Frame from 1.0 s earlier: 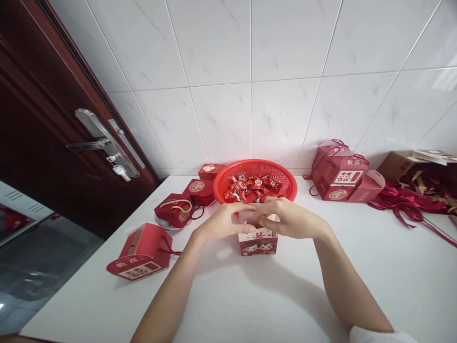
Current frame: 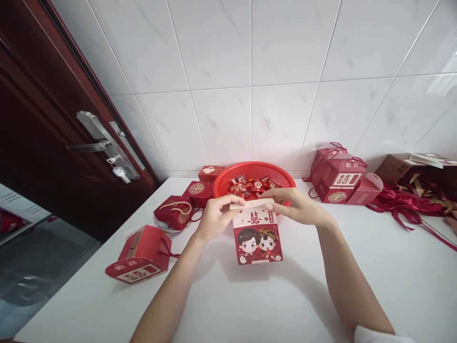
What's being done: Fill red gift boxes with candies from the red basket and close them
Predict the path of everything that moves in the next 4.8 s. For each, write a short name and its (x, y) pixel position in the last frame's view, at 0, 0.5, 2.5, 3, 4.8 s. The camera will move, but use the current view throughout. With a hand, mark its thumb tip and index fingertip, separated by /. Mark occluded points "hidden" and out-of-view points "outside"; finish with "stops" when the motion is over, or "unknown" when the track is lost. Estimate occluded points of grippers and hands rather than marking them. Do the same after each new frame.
gift box with cartoon couple: (256, 233) (285, 208) (348, 206) stops
red gift box with red cord handles: (141, 255) (141, 255) hidden (265, 253) (255, 253)
left hand: (242, 207)/(244, 206) (247, 213)/(252, 212) unknown
right hand: (264, 204)/(261, 205) (300, 184)/(304, 193) (273, 237)/(264, 235) (277, 236)/(277, 235) (292, 214)/(284, 204)

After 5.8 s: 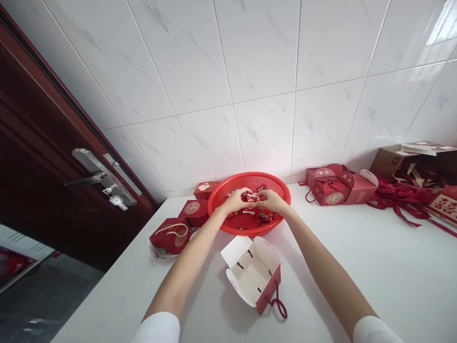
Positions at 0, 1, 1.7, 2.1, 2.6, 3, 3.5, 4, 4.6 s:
handful of red wrapped candies: (252, 197) (266, 189) (270, 186) stops
left hand: (256, 205)/(253, 196) (253, 207)/(255, 205) (258, 213)/(264, 212) (253, 196)/(255, 188) (260, 189)/(259, 185) (261, 190)/(262, 184) (257, 215)/(256, 210) (261, 187)/(258, 190) (267, 196)/(258, 199)
right hand: (255, 203)/(256, 198) (265, 180)/(267, 185) (269, 178)/(271, 184) (270, 178)/(271, 183) (263, 184)/(265, 184) (264, 182)/(268, 185) (268, 181)/(271, 182) (266, 181)/(270, 183) (263, 184)/(267, 183)

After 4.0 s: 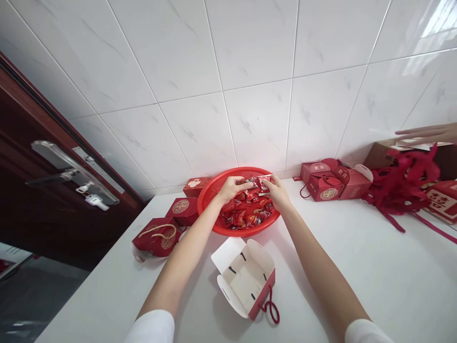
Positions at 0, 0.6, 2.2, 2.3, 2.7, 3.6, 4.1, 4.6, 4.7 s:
red gift box with red cord handles: (246, 277) (246, 277) (251, 289) (251, 288) (255, 288) (258, 288) stops
handful of red wrapped candies: (263, 182) (262, 183) (246, 283) (247, 293) (247, 293) hidden hidden hidden hidden
left hand: (255, 185)/(251, 187) (260, 193)/(251, 196) (224, 291)/(230, 261) (224, 291)/(233, 259) (228, 304)/(231, 287) (251, 296)/(244, 270) (251, 298)/(253, 269) stops
right hand: (260, 178)/(264, 179) (257, 181)/(261, 179) (244, 264)/(237, 271) (247, 255)/(235, 258) (270, 257)/(259, 247) (269, 265)/(264, 261) (271, 280)/(272, 278) (299, 314)/(285, 310) (299, 325)/(280, 314)

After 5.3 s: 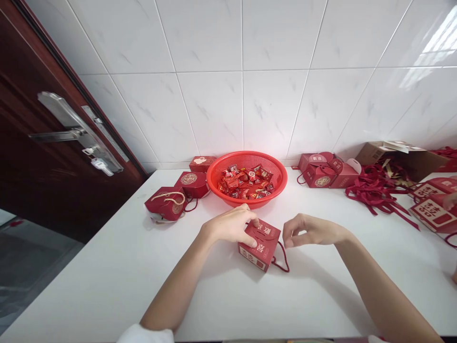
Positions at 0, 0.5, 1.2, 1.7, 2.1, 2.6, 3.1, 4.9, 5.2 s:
red gift box with red cord handles: (259, 245) (259, 244) (266, 220) (310, 200) (327, 185) (329, 186) (328, 185) (332, 186) (332, 186)
dark red gift box with beige rope handles: (166, 204) (166, 204) (166, 204) (166, 204) (166, 204) (166, 204) (166, 204) (240, 241) (238, 242)
left hand: (255, 247)/(257, 229) (256, 247)/(259, 231) (282, 234)/(283, 193) (259, 204)/(262, 189) (244, 192)/(246, 187) (245, 194)/(246, 191) (244, 195)/(245, 192) (249, 208)/(239, 223) (235, 222)/(243, 213)
right hand: (287, 250)/(286, 253) (299, 235)/(287, 234) (262, 211)/(267, 217) (316, 172)/(320, 181) (331, 164)/(335, 172) (327, 172)/(329, 178) (329, 169)/(331, 176) unknown

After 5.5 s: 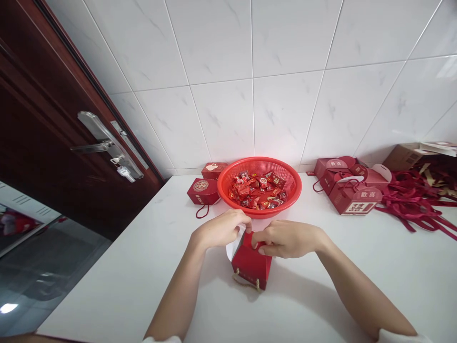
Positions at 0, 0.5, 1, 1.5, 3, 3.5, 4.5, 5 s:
dark red gift box with beige rope handles: (251, 259) (261, 252) (268, 252) (269, 253) (268, 248) stops
left hand: (234, 230)/(250, 235) (244, 251)/(248, 237) (247, 228)/(257, 226) (259, 234)/(265, 235) (251, 205)/(252, 196) (265, 217)/(271, 203) (260, 178)/(264, 178) (268, 210)/(276, 208)
right hand: (263, 249)/(260, 259) (266, 242)/(279, 241) (269, 240)/(280, 239) unknown

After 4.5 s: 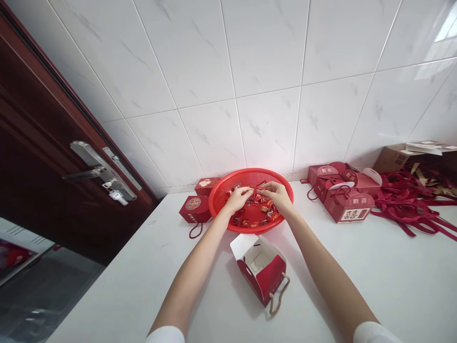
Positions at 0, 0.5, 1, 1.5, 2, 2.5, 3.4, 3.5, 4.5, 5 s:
handful of red wrapped candies: (261, 192) (264, 193) (265, 192) (265, 191) (269, 185) (277, 182) (276, 183) stops
left hand: (252, 191)/(257, 191) (263, 224)/(271, 221) (265, 225)/(268, 228) (261, 212)/(268, 214) (262, 189)/(262, 188) (257, 205)/(264, 204) (260, 180)/(263, 175) (263, 181)/(264, 173) (257, 208)/(254, 205) (256, 221)/(256, 211)
right hand: (259, 191)/(261, 189) (265, 191)/(261, 187) (264, 191)/(263, 188) (265, 187)/(265, 187) (266, 182)/(270, 179) (275, 177)/(276, 179) (274, 179)/(275, 181) stops

